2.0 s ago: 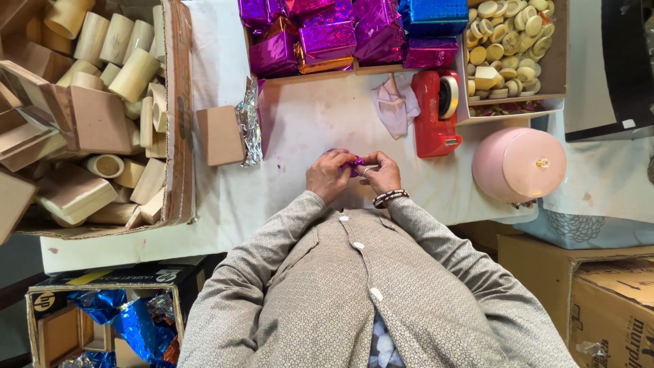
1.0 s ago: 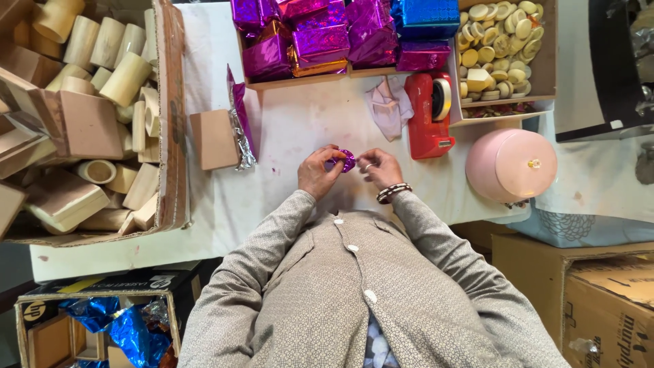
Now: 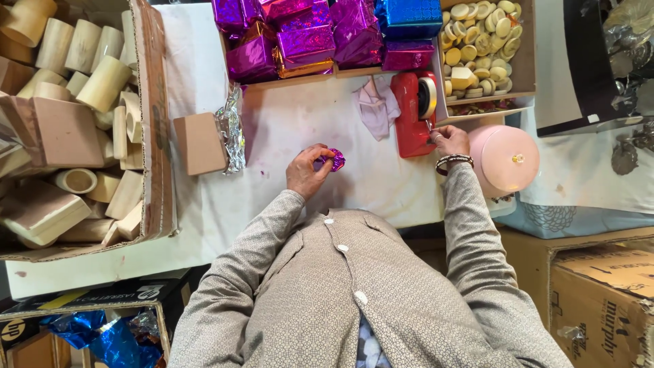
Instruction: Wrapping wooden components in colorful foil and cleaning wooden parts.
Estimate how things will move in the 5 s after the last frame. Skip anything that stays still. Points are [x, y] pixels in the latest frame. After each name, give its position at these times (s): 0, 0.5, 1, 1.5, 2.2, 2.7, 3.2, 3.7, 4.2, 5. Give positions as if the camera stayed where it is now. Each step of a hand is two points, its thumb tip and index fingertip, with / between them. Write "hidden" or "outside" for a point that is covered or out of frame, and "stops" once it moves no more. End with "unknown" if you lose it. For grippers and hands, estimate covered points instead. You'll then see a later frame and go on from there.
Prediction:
right hand: [432, 133]/[433, 133] [434, 136]/[435, 132] [435, 143]/[444, 141] [437, 144]/[447, 143] [439, 152]/[443, 147] [434, 148]/[432, 151] [440, 156]/[441, 160] [433, 148]/[432, 150] [435, 153]/[436, 155] [343, 162]/[346, 165]

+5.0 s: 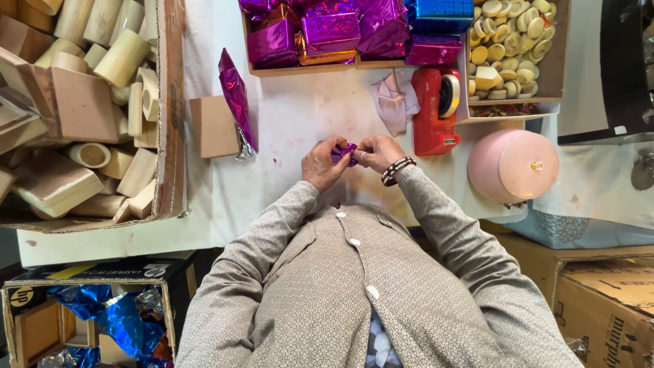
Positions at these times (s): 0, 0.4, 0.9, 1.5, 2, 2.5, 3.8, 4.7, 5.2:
right hand: [356, 154]/[359, 157] [357, 149]/[359, 155] [355, 153]/[358, 157] [353, 157]/[356, 162] [356, 154]/[361, 158] [356, 144]/[356, 151] [354, 154]/[352, 146] [453, 133]/[458, 130] [453, 130]/[453, 130]

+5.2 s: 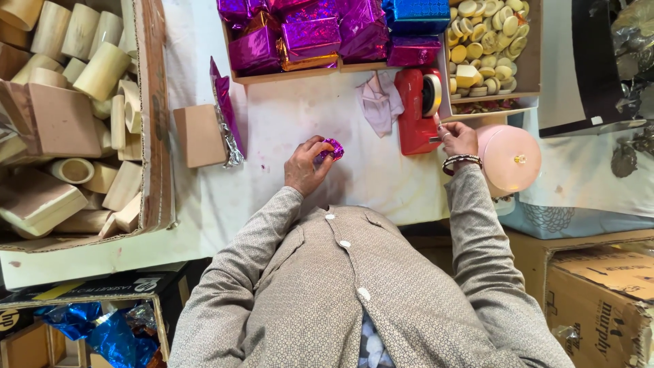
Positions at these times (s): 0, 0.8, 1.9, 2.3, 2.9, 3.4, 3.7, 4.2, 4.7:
purple foil-wrapped wooden cylinder: [331, 150] [333, 148] [333, 149] [333, 149] [333, 149] [333, 150] [335, 151] [333, 147] [317, 141]
left hand: [330, 157]/[329, 149] [330, 156]/[330, 147] [331, 157]/[331, 148] [332, 157]/[331, 148] [332, 158]/[332, 148] [332, 156]/[333, 148] [333, 157]/[334, 148] [335, 156]/[330, 145] [326, 150]/[315, 134]
right hand: [439, 127]/[439, 127] [438, 145]/[445, 143] [439, 144]/[442, 148] [412, 158]/[412, 161] [340, 151]/[342, 156] [339, 154]/[343, 158] [339, 157]/[350, 164] [356, 157]/[349, 165] [351, 171]/[353, 178]

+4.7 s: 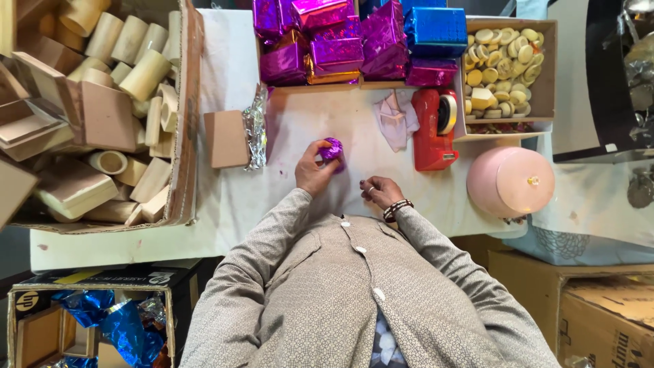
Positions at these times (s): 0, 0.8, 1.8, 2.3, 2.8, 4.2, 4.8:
purple foil-wrapped wooden cylinder: [331, 151] [345, 177] [321, 152] [201, 20] outside [221, 5] [221, 5]
left hand: [339, 161]/[330, 144] [325, 161]/[337, 171] [331, 163]/[316, 139] [228, 29]/[190, 5] [231, 8]/outside [303, 158]/[282, 133] [314, 201]/[297, 177]
right hand: [361, 183]/[363, 190] [344, 192]/[347, 161] [330, 165]/[336, 140] [346, 181]/[340, 137] [346, 189]/[338, 139] [345, 186]/[337, 136] [352, 185]/[343, 140]

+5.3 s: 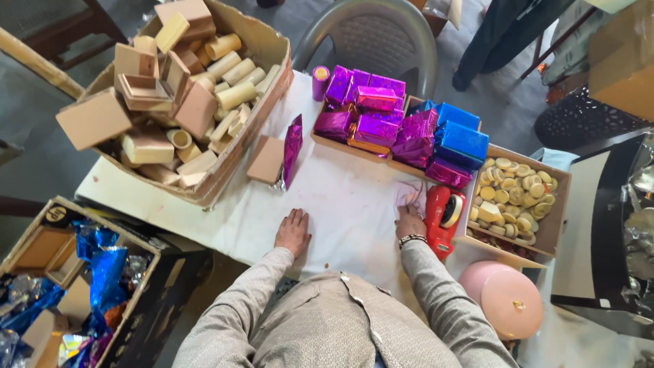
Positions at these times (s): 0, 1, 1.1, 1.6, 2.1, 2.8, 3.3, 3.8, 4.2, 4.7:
pale pink cloth: [412, 196] [418, 185] [419, 185] [424, 187] [394, 188] [390, 197] [384, 200] [382, 195] [384, 190] [385, 196]
wooden block with round holes: [245, 111] [245, 111] [245, 111] [245, 111] [245, 111] [245, 111] [256, 119] [267, 128] [253, 110] [251, 107]
left hand: [308, 235]/[306, 213] [250, 186]/[260, 191] [243, 187]/[256, 196] [270, 193]/[268, 189] [208, 126]/[204, 119] [252, 131]/[248, 109] [237, 103]/[240, 102] [266, 148]/[263, 144] [238, 125]/[238, 121] [230, 123]/[226, 106]
right hand: [400, 222]/[400, 205] [404, 214]/[404, 201] [405, 215]/[406, 201] [410, 207]/[413, 202] [369, 217]/[376, 189] [367, 226]/[376, 193] [364, 228]/[372, 194] [357, 223]/[367, 190] [357, 220]/[367, 188] [359, 225]/[371, 193]

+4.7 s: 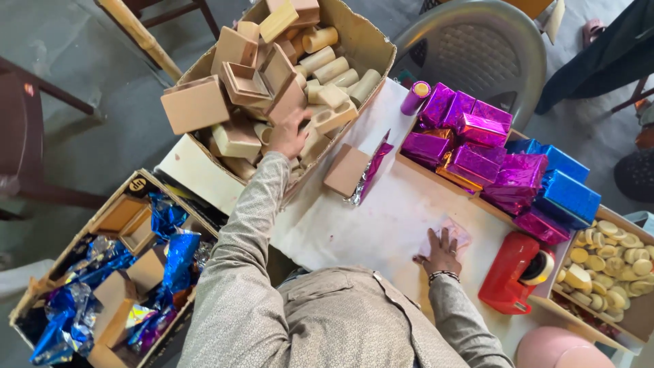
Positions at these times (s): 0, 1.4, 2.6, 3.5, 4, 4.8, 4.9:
pale pink cloth: [449, 237] [445, 242] [448, 237] [443, 243] [415, 247] [423, 283] [428, 286]
small pale wooden hinged box: hidden hidden [286, 183] [378, 189] [379, 226] [417, 262] [421, 264]
left hand: [309, 132]/[310, 114] [309, 148]/[305, 130] [272, 199]/[281, 178] [365, 178]/[371, 175] [368, 213]/[378, 208] [409, 252]/[417, 249] [420, 260]/[423, 253]
right hand: [412, 260]/[431, 228] [412, 265]/[429, 232] [413, 260]/[431, 229] [409, 263]/[424, 235] [409, 245]/[412, 240] [424, 267]/[432, 258] [428, 270]/[434, 261]

